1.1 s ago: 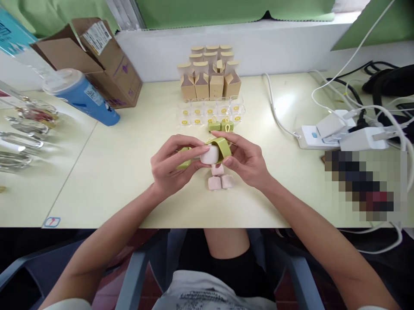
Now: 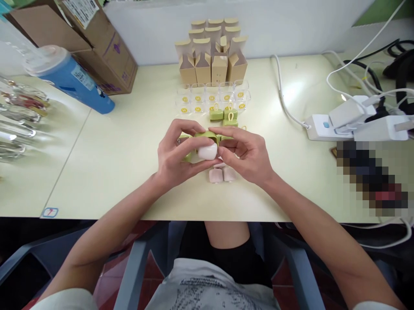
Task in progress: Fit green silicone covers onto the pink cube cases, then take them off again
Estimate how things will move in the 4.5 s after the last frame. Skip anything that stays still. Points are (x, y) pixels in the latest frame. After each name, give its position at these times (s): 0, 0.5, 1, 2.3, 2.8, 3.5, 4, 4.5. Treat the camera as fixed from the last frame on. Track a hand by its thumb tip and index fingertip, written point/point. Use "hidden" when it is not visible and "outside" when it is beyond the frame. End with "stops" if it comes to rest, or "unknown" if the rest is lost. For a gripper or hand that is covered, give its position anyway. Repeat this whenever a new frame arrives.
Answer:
green silicone cover: (208, 138) (214, 141) (216, 140) (230, 129) (222, 131) (230, 121) (195, 156) (197, 158)
pink cube case: (207, 151) (210, 152) (212, 149) (219, 127) (212, 131) (219, 122) (193, 165) hidden
left hand: (221, 158)/(211, 143) (223, 157)/(212, 148) (226, 164)/(213, 146) (199, 159)/(219, 131) (207, 159)/(209, 119) (194, 156)/(192, 128) (178, 115)/(174, 115) (189, 126)/(187, 119)
right hand: (215, 151)/(207, 133) (221, 157)/(206, 140) (223, 154)/(213, 135) (217, 145)/(224, 112) (214, 148)/(215, 116) (224, 138)/(233, 104) (201, 163)/(189, 150) (203, 158)/(195, 155)

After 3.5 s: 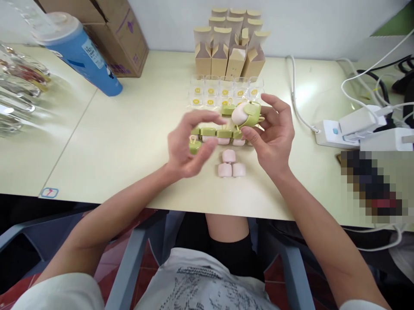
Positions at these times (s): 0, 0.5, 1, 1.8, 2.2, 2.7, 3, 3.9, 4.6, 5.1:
green silicone cover: (250, 115) (206, 148) (206, 151) (206, 148) (210, 148) stops
pink cube case: (239, 115) (206, 156) hidden hidden (209, 156) (209, 156) (209, 156) (209, 156) (209, 156) hidden
green silicone cover: hidden (241, 122) (241, 122) (241, 122) (241, 122) (241, 122) (241, 122) (205, 131) (200, 115) (210, 126)
pink cube case: (228, 156) (228, 156) (228, 156) (228, 156) (228, 156) (228, 156) (228, 156) (228, 156) (228, 158) (241, 136)
left hand: (215, 145)/(218, 117) (193, 105)/(187, 104) (202, 118)/(199, 110) (202, 115)/(200, 111) (198, 110)/(197, 108) (196, 100)/(193, 112) (198, 103)/(194, 113) (216, 129)/(215, 119) (219, 127)/(201, 91) (225, 137)/(211, 111)
right hand: (243, 131)/(255, 98) (212, 156)/(202, 141) (214, 151)/(206, 148) (213, 153)/(203, 147) (246, 125)/(237, 123) (238, 131)/(232, 121) (234, 133)/(231, 120) (234, 145)/(219, 138) (228, 159)/(224, 156) (243, 149)/(242, 127)

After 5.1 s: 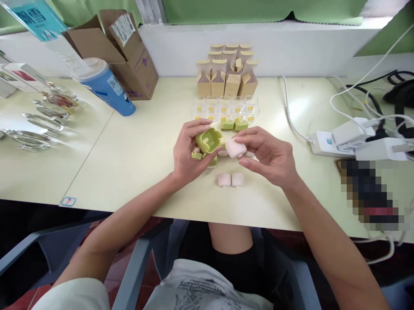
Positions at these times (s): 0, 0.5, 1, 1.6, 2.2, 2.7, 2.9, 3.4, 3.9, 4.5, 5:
green silicone cover: (210, 140) (216, 149) (224, 146) (223, 154) (242, 150) (236, 148) (239, 149) (237, 147) (240, 150) (241, 150) (235, 149)
pink cube case: (235, 149) (231, 151) (236, 150) (230, 147) (230, 145) (224, 143) (226, 146) (227, 147) (231, 150) (230, 148) (221, 140)
left hand: (223, 149)/(210, 129) (226, 157)/(225, 144) (224, 160)/(231, 148) (234, 160)/(225, 139) (230, 158)/(230, 140) (226, 154)/(226, 137) (229, 158)/(228, 141) (232, 162)/(229, 143) (234, 164)/(232, 144) (233, 163)/(232, 143) (220, 151)/(223, 128)
right hand: (239, 160)/(236, 142) (232, 160)/(230, 142) (235, 157)/(236, 139) (232, 160)/(227, 140) (228, 160)/(230, 138) (226, 157)/(227, 137) (228, 157)/(229, 139) (234, 155)/(233, 146) (237, 155)/(237, 147) (239, 155)/(237, 144) (226, 157)/(228, 138)

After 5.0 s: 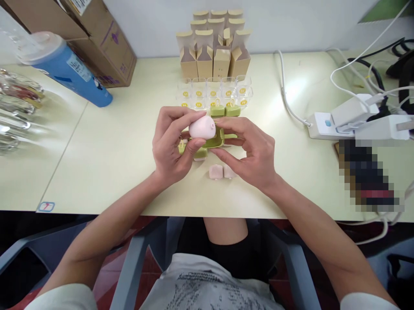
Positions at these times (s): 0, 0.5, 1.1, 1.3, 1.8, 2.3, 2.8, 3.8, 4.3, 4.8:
green silicone cover: (215, 139) (223, 138) (221, 138) (222, 136) (234, 135) (208, 138) (208, 140) (225, 134) (232, 124) (236, 121)
pink cube case: (202, 128) (212, 139) (211, 138) (211, 137) (221, 130) (218, 137) (217, 138) (218, 125) (221, 121) (225, 119)
left hand: (203, 142)/(206, 115) (212, 156)/(221, 128) (217, 154)/(218, 128) (217, 153)/(216, 124) (212, 148)/(216, 125) (208, 140)/(214, 131) (206, 136)/(217, 129) (214, 147)/(220, 125) (198, 148)/(202, 133) (197, 138)/(200, 146)
right hand: (212, 149)/(212, 126) (224, 144)/(221, 136) (222, 145)/(215, 127) (222, 145)/(212, 121) (217, 143)/(217, 120) (211, 145)/(210, 128) (211, 146)/(212, 130) (218, 140)/(222, 115) (220, 140)/(233, 103) (225, 134)/(236, 104)

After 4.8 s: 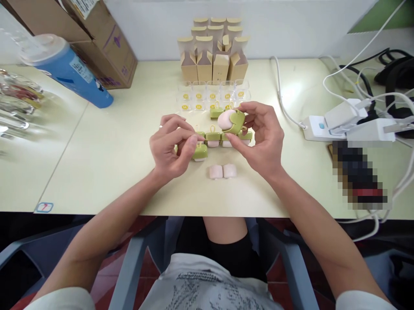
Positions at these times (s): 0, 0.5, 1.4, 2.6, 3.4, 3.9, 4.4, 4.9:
green silicone cover: (236, 122) (224, 138) (214, 152) stops
pink cube case: (226, 120) hidden hidden (215, 161) (215, 161) hidden hidden hidden
green silicone cover: (232, 111) (232, 111) (232, 111) (229, 111) (232, 110) (215, 112) (200, 110) (212, 123)
pink cube case: (230, 171) (230, 171) (230, 171) (230, 171) (230, 171) (230, 171) (229, 170) (233, 121)
left hand: (199, 137)/(202, 145) (189, 123)/(194, 133) (201, 134)/(203, 143) (184, 101)/(186, 118) (187, 104)/(188, 118) (218, 136)/(222, 94) (214, 122)/(203, 96) (226, 137)/(218, 107)
right hand: (225, 134)/(236, 106) (218, 147)/(216, 127) (213, 157)/(208, 155) (240, 117)/(235, 112) (238, 116)/(232, 108) (218, 120)/(223, 111) (229, 181)/(236, 170) (234, 134)/(229, 108)

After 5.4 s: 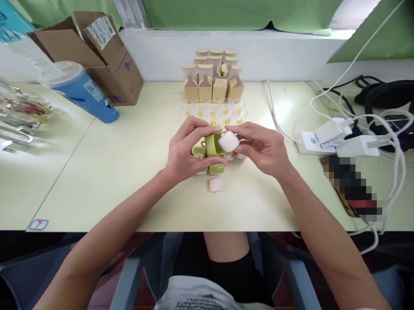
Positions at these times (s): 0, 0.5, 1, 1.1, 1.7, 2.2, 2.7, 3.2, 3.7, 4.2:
green silicone cover: (215, 145) (214, 144) (214, 145) (213, 144) (211, 141) (220, 139) (222, 144) (224, 148) (223, 148) (230, 146)
pink cube case: (228, 141) (226, 141) (225, 140) (225, 138) (222, 134) (228, 132) (226, 137) (219, 135) (220, 137) (220, 142)
left hand: (230, 165)/(220, 130) (230, 167)/(224, 130) (227, 167)/(221, 128) (228, 163)/(220, 127) (230, 161)/(217, 129) (223, 153)/(218, 127) (217, 157)/(215, 128) (213, 145)/(215, 127) (223, 155)/(219, 129) (227, 154)/(225, 136)
right hand: (233, 149)/(223, 130) (229, 147)/(219, 131) (230, 147)/(222, 129) (229, 148)/(222, 128) (221, 150)/(219, 124) (227, 143)/(223, 124) (231, 143)/(220, 132) (231, 145)/(219, 128) (226, 144)/(222, 135) (220, 149)/(222, 140)

